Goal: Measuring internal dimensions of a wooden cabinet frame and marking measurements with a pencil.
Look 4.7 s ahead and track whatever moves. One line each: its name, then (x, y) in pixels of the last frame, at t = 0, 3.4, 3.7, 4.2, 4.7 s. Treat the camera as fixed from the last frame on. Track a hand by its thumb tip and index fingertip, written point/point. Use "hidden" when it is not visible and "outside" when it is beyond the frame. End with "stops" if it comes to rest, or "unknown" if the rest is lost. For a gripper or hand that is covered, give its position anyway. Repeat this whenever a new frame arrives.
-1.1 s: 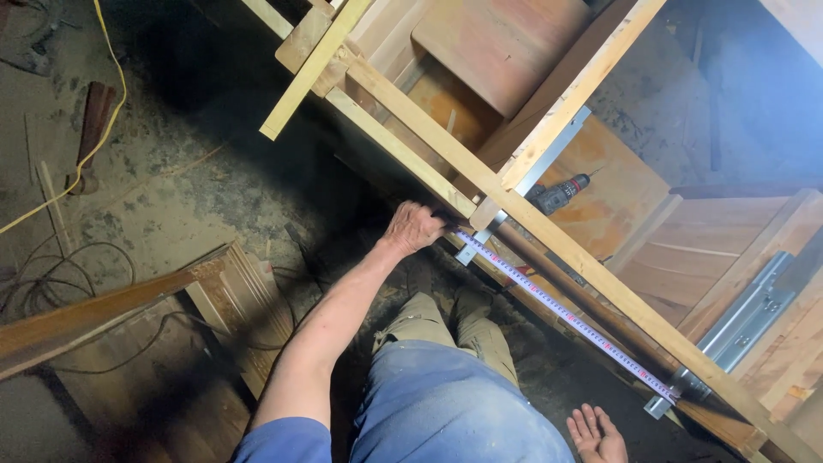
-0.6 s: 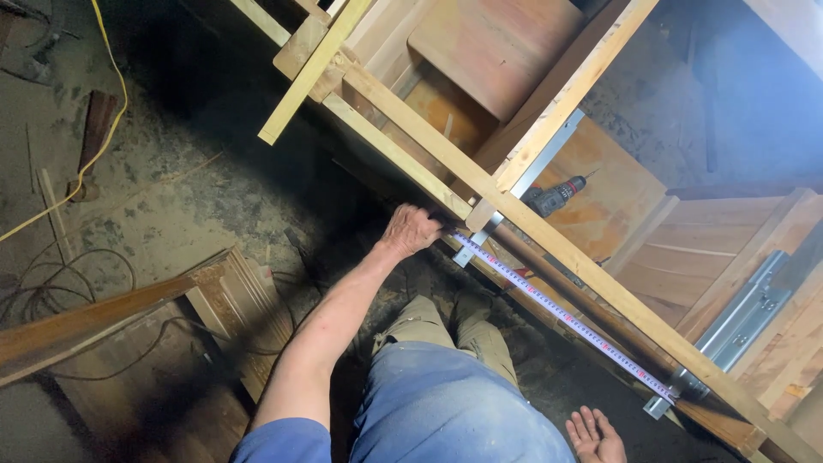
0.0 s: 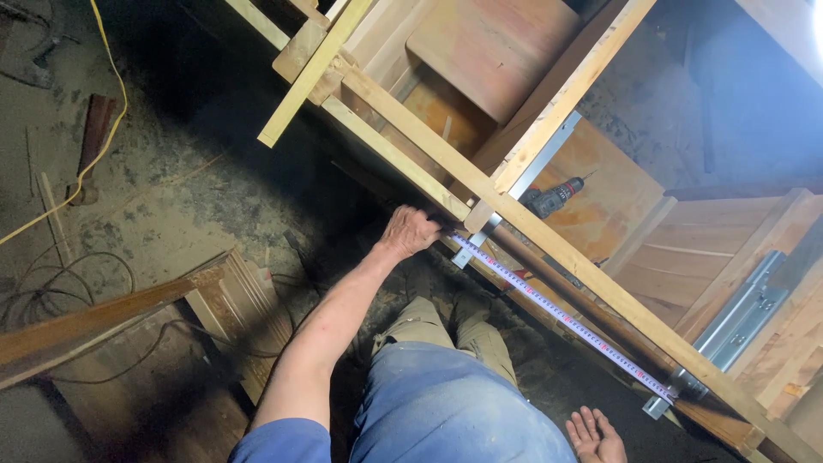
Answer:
blue and black tape measure: (438, 229) outside outside outside (435, 454)
left hand: (440, 231)/(425, 234) outside outside unknown

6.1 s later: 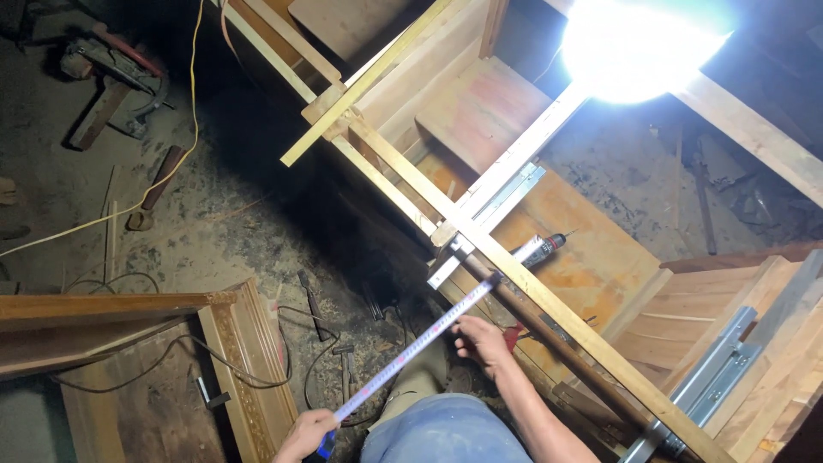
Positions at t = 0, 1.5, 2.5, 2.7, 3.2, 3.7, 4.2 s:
blue and black tape measure: (323, 441) (371, 367) (368, 363) (369, 360) (373, 356) (385, 337) (388, 337)
left hand: (337, 419)/(337, 429) (379, 339)/(381, 348) (378, 336)/(380, 345) (380, 333)/(383, 340) (380, 329)/(384, 335) (391, 317)/(395, 319) (393, 312)/(398, 319)
right hand: (460, 326)/(456, 321) (527, 364)/(526, 361) (539, 380)/(536, 379) (542, 386)/(540, 385) (513, 351)/(509, 346) (520, 364)/(516, 361) (531, 376)/(528, 374)

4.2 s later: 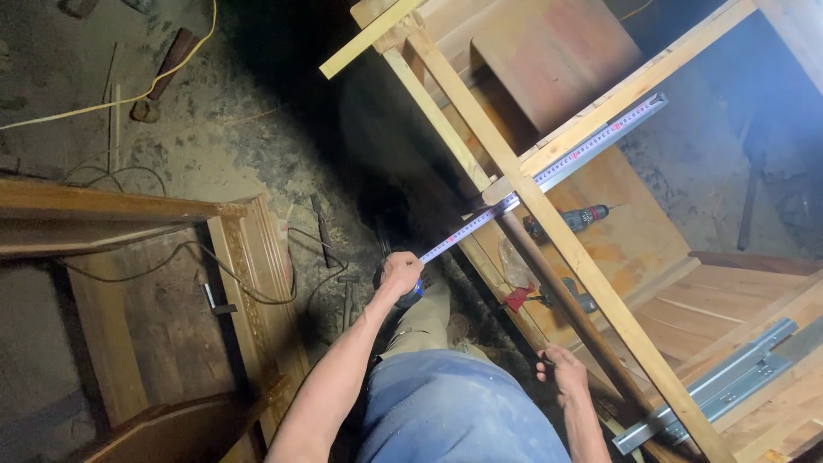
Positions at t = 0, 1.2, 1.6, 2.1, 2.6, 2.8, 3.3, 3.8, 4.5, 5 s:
right hand: (547, 350)/(544, 346) (558, 369)/(556, 364) (561, 371)/(560, 366) (559, 370)/(557, 365) (555, 370)/(554, 365) (555, 370)/(554, 365) (555, 371)/(553, 367) (554, 372)/(552, 367) (568, 382)/(568, 376) (615, 414)/(615, 407)

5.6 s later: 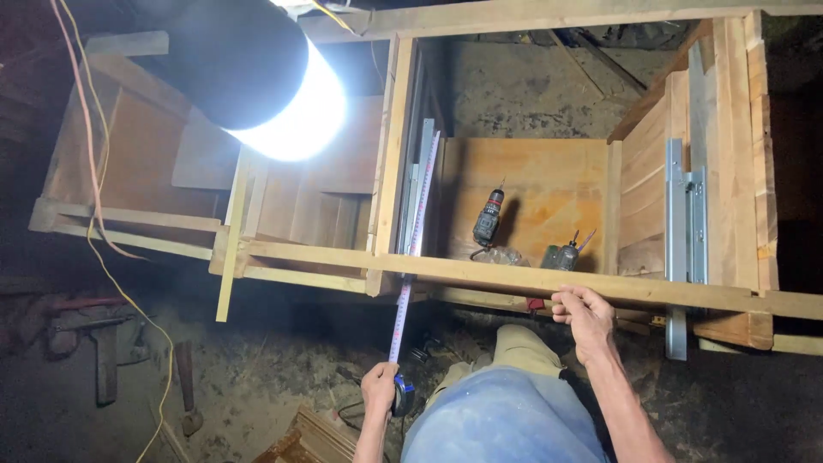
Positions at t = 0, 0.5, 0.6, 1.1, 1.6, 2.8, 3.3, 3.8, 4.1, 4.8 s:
blue and black tape measure: (401, 394) (419, 400) (419, 395) (423, 388) (430, 396) (429, 391) (428, 386) (418, 375) stops
left hand: (392, 365)/(399, 370) (406, 373)/(412, 381) (407, 368)/(413, 375) (409, 359)/(417, 369) (418, 370)/(424, 379) (417, 362)/(424, 369) (417, 361)/(424, 368) (409, 354)/(416, 359) stops
right hand: (564, 294)/(559, 290) (556, 251)/(550, 246) (553, 246)/(546, 240) (544, 250)/(540, 245) (541, 250)/(536, 245) (428, 206)/(429, 215) (426, 206)/(428, 215) (423, 206)/(425, 216) stops

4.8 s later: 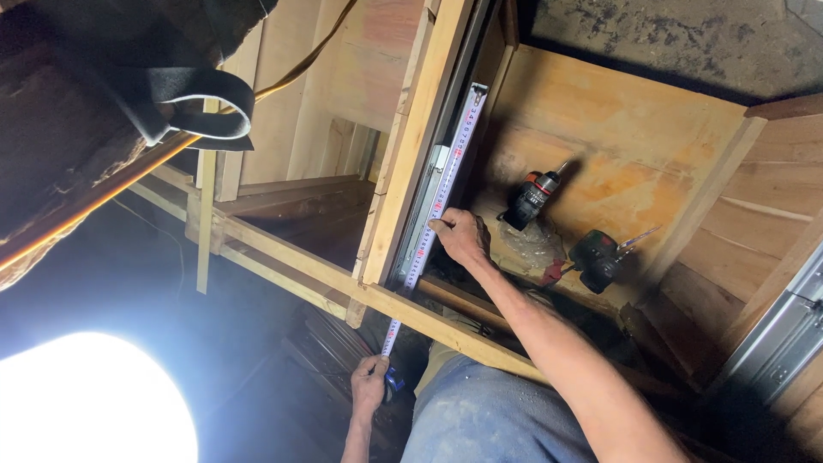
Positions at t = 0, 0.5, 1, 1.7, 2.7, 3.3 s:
blue and black tape measure: (391, 383) (390, 383) (391, 383) (390, 381) (413, 379) hidden
left hand: (385, 358)/(391, 360) (384, 358)/(391, 360) (384, 358)/(391, 359) (384, 359)/(390, 361) (416, 364)/(420, 375) unknown
right hand: (431, 222)/(434, 228) (430, 222)/(436, 231) (430, 222)/(438, 232) (430, 221)/(440, 232) (468, 323)/(474, 324) (665, 424)/(655, 408)

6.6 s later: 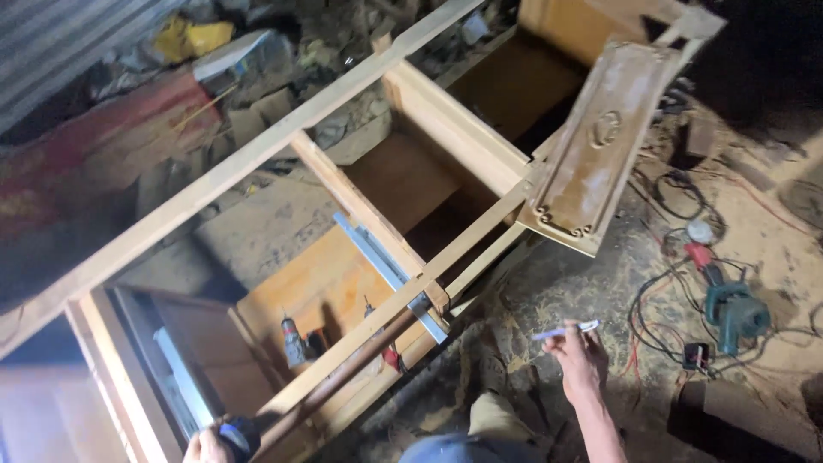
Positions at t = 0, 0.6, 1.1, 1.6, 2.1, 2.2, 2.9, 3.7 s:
blue and black tape measure: (238, 437) (286, 395) (282, 390) stops
white and blue marking pencil: (566, 331) (448, 274) (409, 296) stops
left hand: (242, 413)/(224, 421) (259, 381)/(264, 386) stops
right hand: (570, 328)/(565, 324) (434, 286)/(429, 286) (392, 303)/(392, 301) (390, 301)/(392, 301) (385, 300)/(386, 299) (386, 300)/(387, 299) (385, 302)/(388, 301) (392, 298)/(393, 298)

